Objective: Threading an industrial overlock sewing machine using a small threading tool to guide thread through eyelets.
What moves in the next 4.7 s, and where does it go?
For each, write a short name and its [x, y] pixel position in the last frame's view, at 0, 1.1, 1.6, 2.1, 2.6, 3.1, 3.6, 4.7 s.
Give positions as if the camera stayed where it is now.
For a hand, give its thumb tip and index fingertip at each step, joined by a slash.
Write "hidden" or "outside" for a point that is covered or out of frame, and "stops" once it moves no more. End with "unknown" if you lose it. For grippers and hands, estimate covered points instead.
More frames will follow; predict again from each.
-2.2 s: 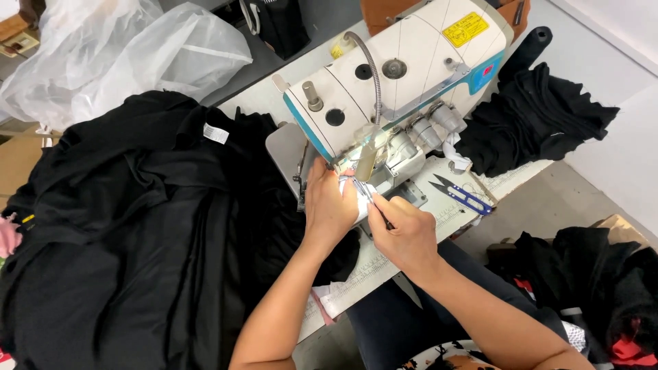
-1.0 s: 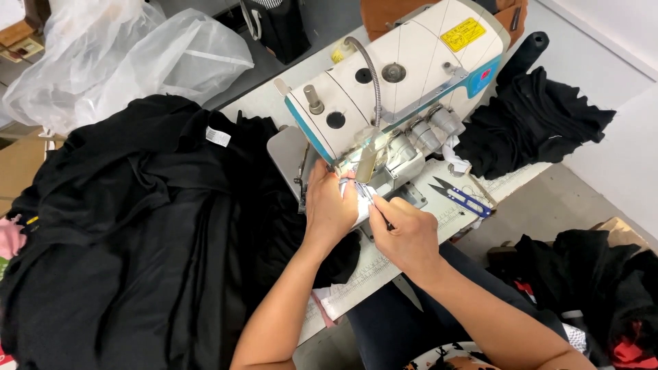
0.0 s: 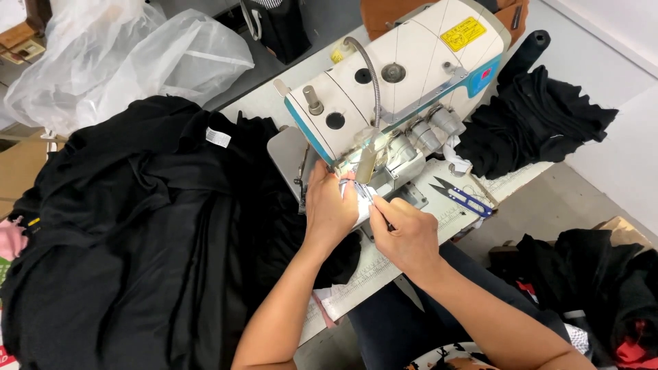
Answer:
metal tweezers: [373, 205] [372, 203] [371, 203] [371, 203] [371, 202] [374, 208] [375, 218] [414, 226]
right hand: [375, 208]/[372, 204] [375, 208]/[371, 201] [375, 207]/[370, 200] [376, 208]/[370, 199] [377, 207]/[370, 200] [380, 211]/[369, 204] [376, 218]/[366, 209] [403, 217]/[396, 206]

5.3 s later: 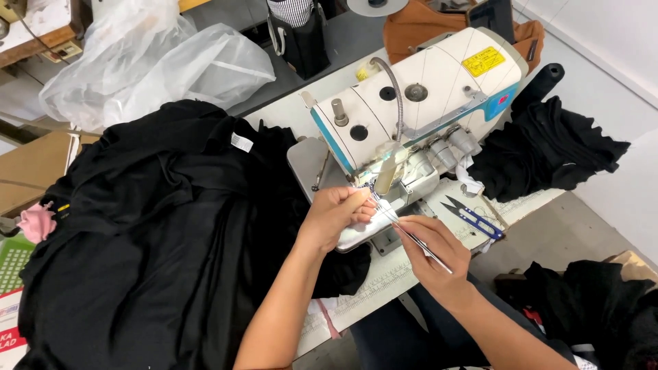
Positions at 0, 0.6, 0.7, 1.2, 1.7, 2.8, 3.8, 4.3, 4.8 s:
metal tweezers: [413, 237] [413, 237] [413, 237] [409, 234] [404, 234] [400, 239] [397, 239] stops
left hand: [367, 190]/[372, 198] [368, 191]/[372, 199] [367, 190]/[371, 199] [363, 191]/[355, 196] [371, 196]/[363, 199] [373, 197]/[366, 197] stops
right hand: [400, 230]/[398, 224] [402, 228]/[397, 223] [402, 229]/[398, 223] [400, 226]/[397, 221] [394, 224]/[393, 219] [389, 227]/[388, 222] stops

